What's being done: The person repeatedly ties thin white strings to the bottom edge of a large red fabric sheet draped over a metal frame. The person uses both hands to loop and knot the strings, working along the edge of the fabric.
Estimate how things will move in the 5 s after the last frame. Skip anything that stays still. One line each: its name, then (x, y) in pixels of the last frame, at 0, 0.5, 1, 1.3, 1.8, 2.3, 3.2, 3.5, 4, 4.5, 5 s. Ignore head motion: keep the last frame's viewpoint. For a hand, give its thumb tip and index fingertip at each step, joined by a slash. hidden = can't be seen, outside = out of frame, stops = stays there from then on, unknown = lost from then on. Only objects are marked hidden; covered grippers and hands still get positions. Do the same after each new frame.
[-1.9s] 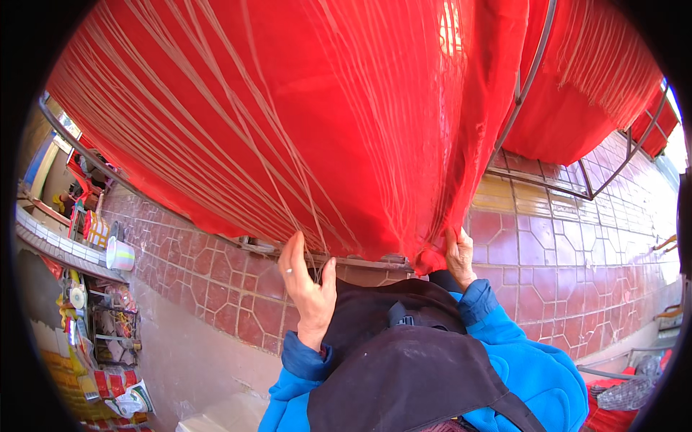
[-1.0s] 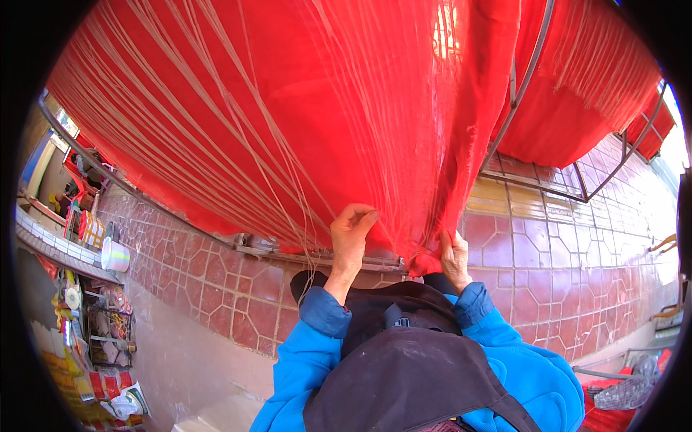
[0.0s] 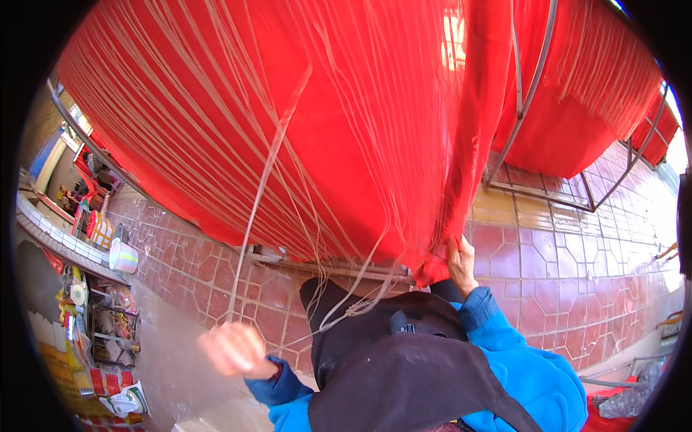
large red fabric sheet: (311, 124) (290, 108) (286, 100) (289, 108) (315, 144) (322, 139) (315, 98) (318, 105) (323, 134) (312, 119) (290, 117)
thin white string: (263, 184) (75, 123) hidden (198, 126) (287, 172) hidden hidden hidden hidden hidden hidden
thin white string: hidden hidden hidden hidden hidden hidden (356, 135) (357, 141) (372, 152) (356, 194) (201, 144)
left hand: (216, 364)/(226, 364) outside unknown
right hand: (450, 238)/(448, 241) (448, 236)/(447, 242) (448, 235)/(445, 238) (450, 242)/(445, 239) (448, 240)/(446, 242) (450, 242)/(447, 237) (434, 238)/(442, 230) (436, 236)/(441, 225) (455, 223)/(453, 230) stops

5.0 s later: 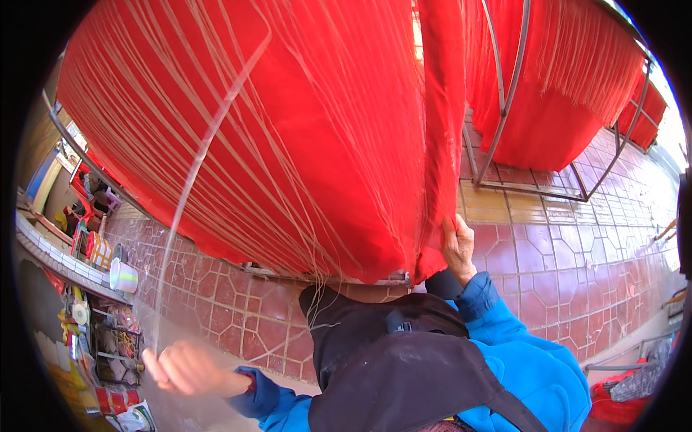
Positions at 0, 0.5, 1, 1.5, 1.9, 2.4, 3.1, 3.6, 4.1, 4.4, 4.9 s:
large red fabric sheet: (281, 130) (280, 126) (303, 152) (319, 170) (327, 172) (328, 166) (309, 149) (308, 157) (307, 156) (306, 155) (318, 153)
thin white string: (200, 157) (46, 136) (195, 188) (265, 211) (275, 207) (286, 196) (281, 174) (299, 179) (314, 175) (301, 169) (301, 169)
left hand: (159, 380)/(165, 378) outside (259, 349)/(256, 342) (335, 323)/(318, 297) (324, 318)/(307, 305) (326, 320)/(308, 307) (318, 320)/(316, 317) (334, 295)/(331, 295) (375, 299)/(370, 279) (380, 323)/(375, 320) (384, 318)/(381, 313)

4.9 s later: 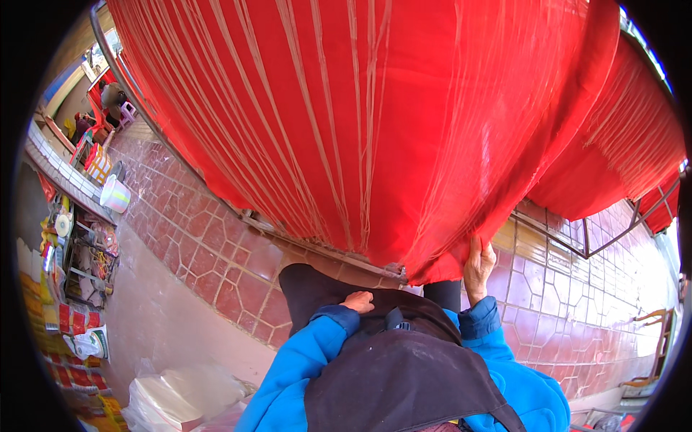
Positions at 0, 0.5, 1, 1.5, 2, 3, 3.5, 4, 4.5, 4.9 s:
large red fabric sheet: (368, 124) (382, 128) (389, 121) (390, 121) (389, 120) (386, 115) (384, 118) (388, 133) (385, 131) (376, 120)
thin white string: (370, 140) (370, 140) (370, 140) (378, 121) (375, 115) (371, 112) (383, 111) (389, 146) (381, 124) (381, 124)
left hand: (373, 307)/(370, 301) (357, 209)/(354, 192) (383, 170)/(379, 141) (391, 201)/(391, 192) (394, 193)/(387, 180) (395, 169)/(372, 129) (396, 232)/(391, 216) (390, 282)/(390, 274) (360, 271)/(353, 259) (403, 222)/(404, 212)

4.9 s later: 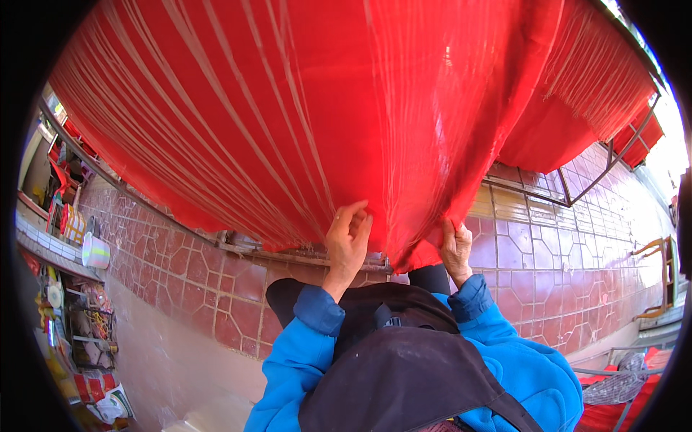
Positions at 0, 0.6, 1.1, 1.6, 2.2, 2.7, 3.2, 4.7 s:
large red fabric sheet: (319, 121) (314, 119) (319, 120) (296, 96) (285, 89) (283, 90) (301, 123) (320, 181)
thin white string: hidden (385, 128) (376, 142) (307, 137) (130, 120) hidden (235, 155) (200, 233)
left hand: (368, 219)/(366, 210) (371, 211)/(371, 206) (349, 234)/(352, 230) (241, 291)/(239, 287) (159, 363)/(161, 361) (153, 387)/(157, 385) (311, 322)/(311, 315) (225, 335)/(227, 335)

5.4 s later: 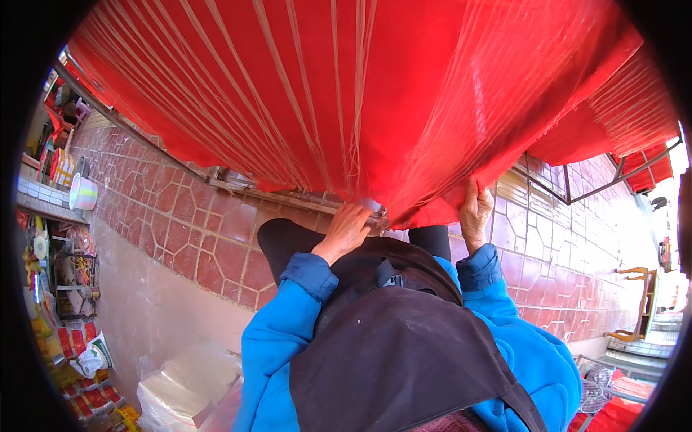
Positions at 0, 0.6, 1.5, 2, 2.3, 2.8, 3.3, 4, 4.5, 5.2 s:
large red fabric sheet: (362, 97) (357, 78) (353, 65) (344, 65) (336, 58) (328, 30) (320, 5) (308, 46) (321, 11) outside
thin white string: (357, 113) (362, 64) (362, 64) (362, 64) (362, 64) hidden hidden hidden hidden hidden
thin white string: hidden (428, 100) (427, 92) (419, 108) (402, 136) (333, 85) (116, 54) (195, 73) (263, 38) (334, 42)
left hand: (365, 225)/(368, 211) (403, 172)/(400, 167) (398, 174)/(399, 166) (356, 190)/(356, 190) (278, 218)/(278, 216) (160, 279)/(167, 281) (140, 314)/(147, 315) (227, 250)/(225, 248) (281, 236)/(279, 231) (330, 254)/(333, 250)
right hand: (471, 180)/(466, 177) (466, 181)/(462, 178) (466, 179)/(462, 181) (465, 180)/(461, 178) (464, 179)/(462, 176) (465, 179)/(462, 173) (466, 178)/(463, 179) (468, 178)/(465, 176) (464, 177)/(461, 179) (524, 246)/(577, 210)

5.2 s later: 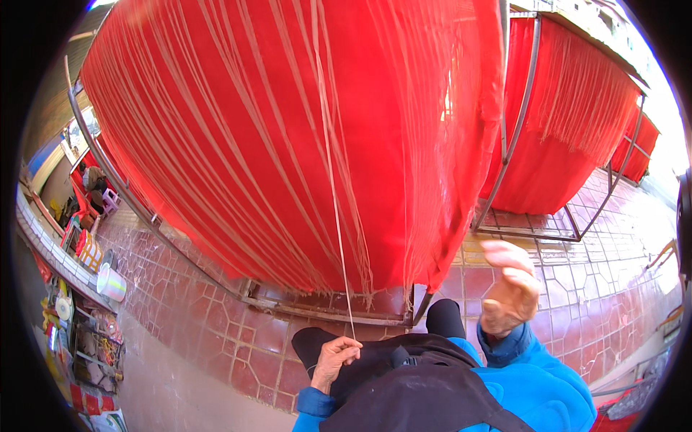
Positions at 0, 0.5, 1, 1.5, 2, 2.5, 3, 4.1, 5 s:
large red fabric sheet: (308, 146) (308, 146) (308, 146) (308, 146) (308, 146) (334, 146) (334, 165) (297, 200) (299, 180)
thin white string: (332, 178) (332, 170) (269, 134) (284, 169) (315, 196) (320, 199) hidden hidden hidden
thin white string: hidden (366, 125) hidden (348, 188) hidden hidden hidden hidden hidden
left hand: (356, 349)/(358, 346) (339, 342)/(340, 340) (289, 321)/(288, 319) (317, 320)/(318, 318) (310, 336)/(306, 330) (352, 334)/(342, 316) (403, 367)/(404, 364) (423, 364)/(427, 365) (440, 345)/(443, 348)
right hand: (474, 298)/(504, 258) (383, 175)/(366, 167) (681, 206)/(673, 228) (370, 310)/(356, 295) (444, 242)/(480, 199) (442, 232)/(456, 213) (450, 239)/(459, 224) (476, 235)/(485, 214) (477, 228)/(482, 208)

